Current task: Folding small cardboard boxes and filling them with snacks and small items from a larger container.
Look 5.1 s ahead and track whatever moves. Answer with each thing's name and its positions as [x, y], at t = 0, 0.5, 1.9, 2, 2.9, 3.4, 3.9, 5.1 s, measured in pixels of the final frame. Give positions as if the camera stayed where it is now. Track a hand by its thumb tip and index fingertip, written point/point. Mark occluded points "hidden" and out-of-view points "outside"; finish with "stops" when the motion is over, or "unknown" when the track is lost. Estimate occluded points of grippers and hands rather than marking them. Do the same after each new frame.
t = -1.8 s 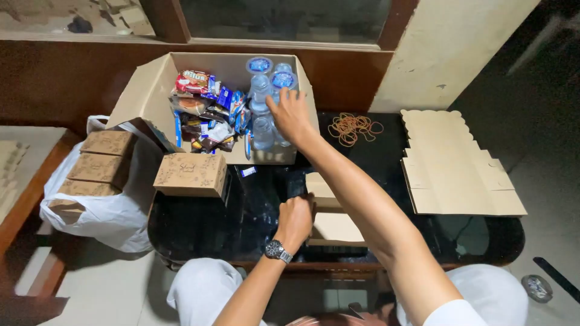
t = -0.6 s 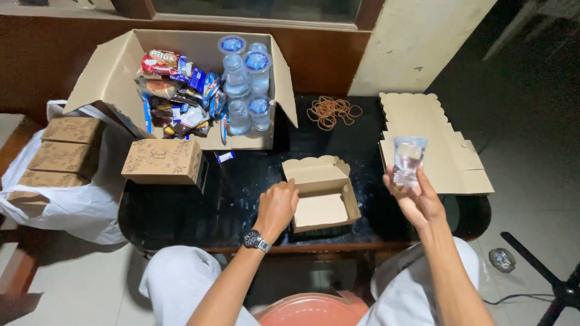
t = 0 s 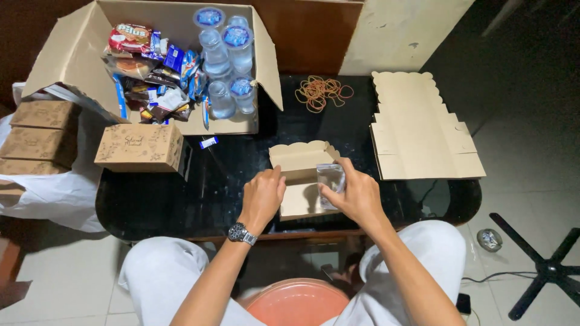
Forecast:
clear plastic water cup: [331, 185] [321, 195] [317, 174] [314, 170] [311, 165] [316, 167] [333, 175] [307, 190]
Superco biscuit packet: [169, 102] [169, 102] [174, 96] [174, 96] [180, 98] [180, 94] [214, 119] [332, 156]
left hand: [283, 180]/[280, 170] [282, 179]/[282, 170] [186, 110]/[180, 107] [185, 107]/[178, 104] [191, 101]/[187, 103] [189, 95]/[188, 99] [194, 116]/[200, 114] [317, 169]/[338, 158]
right hand: [318, 187]/[335, 167] [315, 188]/[331, 175] [315, 184]/[330, 154] [314, 184]/[329, 155] [313, 183]/[327, 155] [315, 183]/[328, 156] [321, 177]/[336, 156] [333, 172]/[348, 157]

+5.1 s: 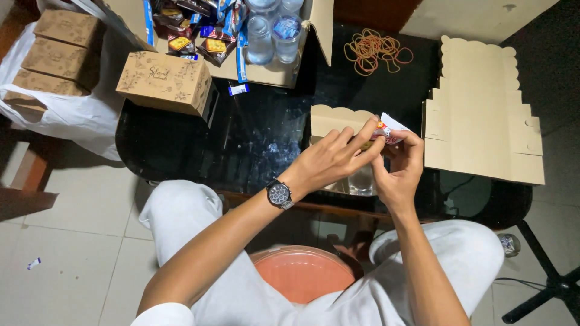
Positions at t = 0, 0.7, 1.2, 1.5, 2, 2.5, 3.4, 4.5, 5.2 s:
small kraft cardboard box: [337, 136] [337, 136] [337, 136] [337, 136] [337, 136] [337, 136] [346, 148] stops
Superco biscuit packet: [384, 132] [379, 136] [381, 137] [368, 131] [348, 138] [333, 162] [316, 162] [319, 166] [319, 170]
left hand: [356, 141]/[386, 135] [344, 141]/[384, 137] [349, 144]/[381, 128] [354, 149]/[366, 112] [343, 165]/[351, 108] [310, 172]/[319, 132] [310, 180]/[313, 148] [295, 133]/[297, 116] [252, 87]/[241, 73]
right hand: [372, 148]/[395, 134] [387, 146]/[389, 138] [370, 154]/[386, 131] [359, 157]/[369, 134] [350, 165]/[364, 124] [344, 187]/[339, 149] [312, 176]/[310, 159] [325, 171]/[326, 155] [340, 164]/[342, 149]

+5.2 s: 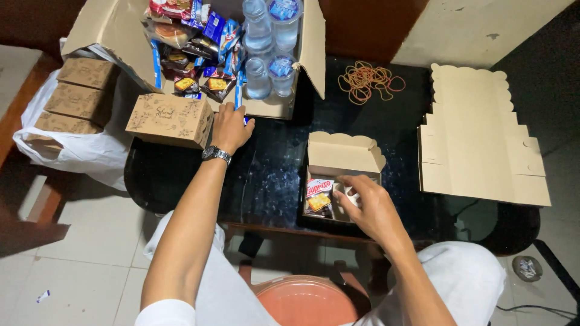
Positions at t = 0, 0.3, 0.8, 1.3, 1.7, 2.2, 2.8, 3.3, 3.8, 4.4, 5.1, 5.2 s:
round pastry in clear wrapper: [169, 33] [169, 33] [169, 33] [169, 33] [170, 36] [240, 94] [346, 184] [331, 199] [323, 198] [324, 197] stops
left hand: [253, 121]/[242, 109] [241, 107]/[234, 97] [228, 92]/[228, 80] [201, 61]/[196, 48] [193, 71]/[177, 43] [271, 103]/[279, 98] [329, 175]/[325, 163] [314, 197]/[312, 171] [314, 199]/[312, 170] [317, 193]/[309, 169] [223, 91]/[216, 85] [222, 93]/[213, 86]
right hand: [337, 195]/[339, 180] [336, 196]/[338, 180] [334, 198]/[336, 183] [334, 199]/[336, 184] [331, 201]/[335, 183] [340, 188]/[337, 177] [353, 184]/[367, 167] [345, 200]/[351, 175] [329, 201]/[335, 198] [324, 209]/[337, 185] [320, 199]/[323, 184] [320, 198]/[324, 182]

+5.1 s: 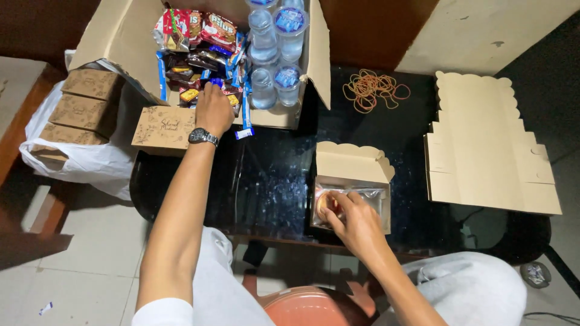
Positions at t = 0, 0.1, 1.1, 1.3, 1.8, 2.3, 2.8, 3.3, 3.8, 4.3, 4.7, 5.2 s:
round pastry in clear wrapper: [328, 206] [327, 207] [329, 209] [331, 211] [343, 220] hidden hidden hidden [339, 218] [338, 217] [334, 216] [327, 213]
dark blue snack packet: [216, 83] [215, 84] [206, 80] [241, 100] [379, 204] [363, 209] [349, 203] [349, 199] [350, 205] [350, 208] [347, 205] [349, 200]
left hand: [227, 103]/[220, 97] [226, 105]/[217, 98] [219, 107]/[205, 99] [236, 117]/[235, 103] [353, 210]/[370, 189] [346, 224]/[348, 208] [336, 219]/[340, 203] [330, 216]/[335, 207] [325, 209]/[329, 206] [328, 221]/[329, 203] [338, 223]/[340, 206] [256, 127]/[254, 126]
right hand: [326, 212]/[329, 196] [327, 211]/[330, 194] [334, 212]/[339, 196] [342, 207]/[346, 191] [354, 203]/[357, 197] [360, 215]/[367, 198] [355, 217]/[352, 205] [357, 222]/[349, 210] [355, 227]/[352, 217] [351, 223]/[354, 213] [348, 223]/[347, 217] [338, 225]/[337, 218]

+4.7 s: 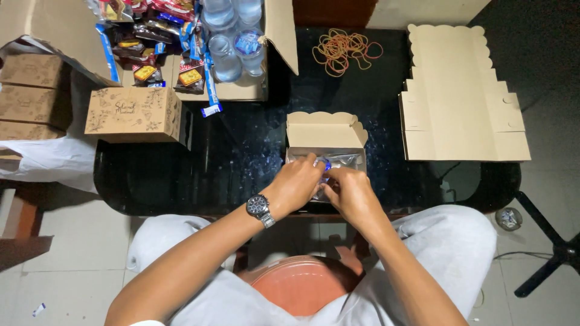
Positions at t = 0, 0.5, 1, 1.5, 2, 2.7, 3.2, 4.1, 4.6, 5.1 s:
small kraft cardboard box: [326, 154] [326, 154] [326, 154] [326, 154] [326, 154] [326, 154] [326, 154] [328, 154] [332, 167] [329, 172]
long light blue snack stick: [211, 87] [209, 67] [211, 74] [306, 165] [309, 166] [308, 164] [322, 176] [322, 176] [322, 176] hidden
small blue and white candy: [211, 110] [211, 110] [211, 110] [211, 110] [208, 111] hidden hidden [300, 165] [300, 165] hidden
left hand: [316, 186]/[317, 170] [222, 95]/[220, 94] [217, 100]/[218, 101] [288, 168]/[298, 154] [241, 128]/[243, 115] [220, 120]/[223, 109] [268, 130]/[273, 119] [293, 123]/[284, 112] [285, 160]/[299, 141] [295, 180]/[297, 159]
right hand: [326, 185]/[324, 179] [315, 188]/[314, 182] [323, 174]/[324, 165] [323, 171]/[329, 147] [318, 180]/[320, 167] [315, 171]/[313, 165] [369, 141]/[380, 129] [364, 132]/[370, 123] [376, 161]/[369, 141] [371, 171]/[366, 156]

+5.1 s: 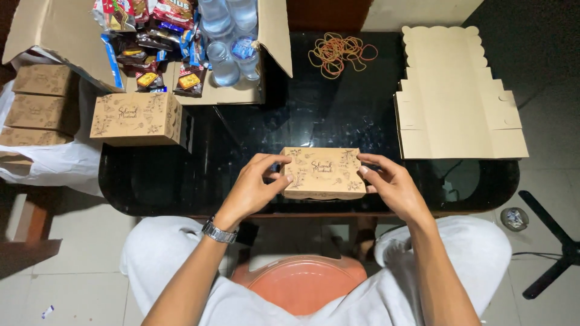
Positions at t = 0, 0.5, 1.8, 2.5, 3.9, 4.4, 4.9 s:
small kraft cardboard box: [323, 172] [321, 170] [319, 141] [325, 140] [320, 141] [322, 137] [326, 150]
rubber band: hidden hidden hidden hidden [358, 69] [346, 77] [331, 164]
left hand: [288, 180]/[289, 159] [293, 177]/[279, 164] [297, 146]/[285, 116] [330, 139]/[324, 113] [297, 138]/[280, 110] [294, 116]/[295, 102] [247, 150]/[237, 190]
right hand: [362, 171]/[358, 156] [354, 178]/[361, 168] [351, 153]/[348, 119] [347, 145]/[350, 121] [356, 83]/[363, 70] [356, 81]/[352, 81] [409, 114]/[407, 150]

